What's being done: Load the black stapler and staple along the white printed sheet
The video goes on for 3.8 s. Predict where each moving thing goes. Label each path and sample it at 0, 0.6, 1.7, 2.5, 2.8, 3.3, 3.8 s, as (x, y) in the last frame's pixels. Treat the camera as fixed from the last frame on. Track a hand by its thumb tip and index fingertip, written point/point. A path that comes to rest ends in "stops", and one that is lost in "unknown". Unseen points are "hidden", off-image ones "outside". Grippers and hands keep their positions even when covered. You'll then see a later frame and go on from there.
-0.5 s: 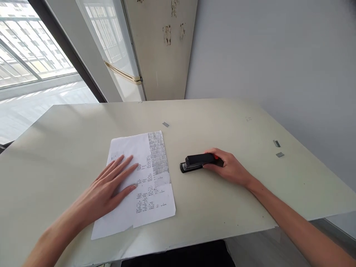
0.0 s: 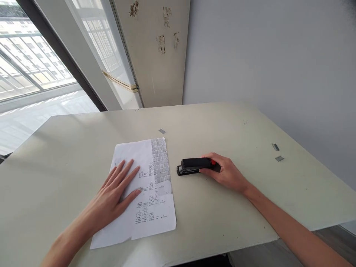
black stapler: (198, 166) (207, 148) (171, 147) (168, 158) (168, 158) (167, 159) (159, 163)
white printed sheet: (138, 188) (182, 179) (230, 171) stops
left hand: (137, 192)/(139, 167) (183, 181)/(182, 161) (140, 148)/(146, 147) (156, 161)/(157, 158) (156, 162)/(156, 160) (127, 145)/(131, 142) (135, 150)/(146, 150)
right hand: (200, 168)/(200, 162) (211, 153)/(212, 149) (172, 150)/(174, 145) (170, 161)/(170, 156) (177, 150)/(172, 152) (173, 155)/(171, 154) (175, 168)/(159, 168)

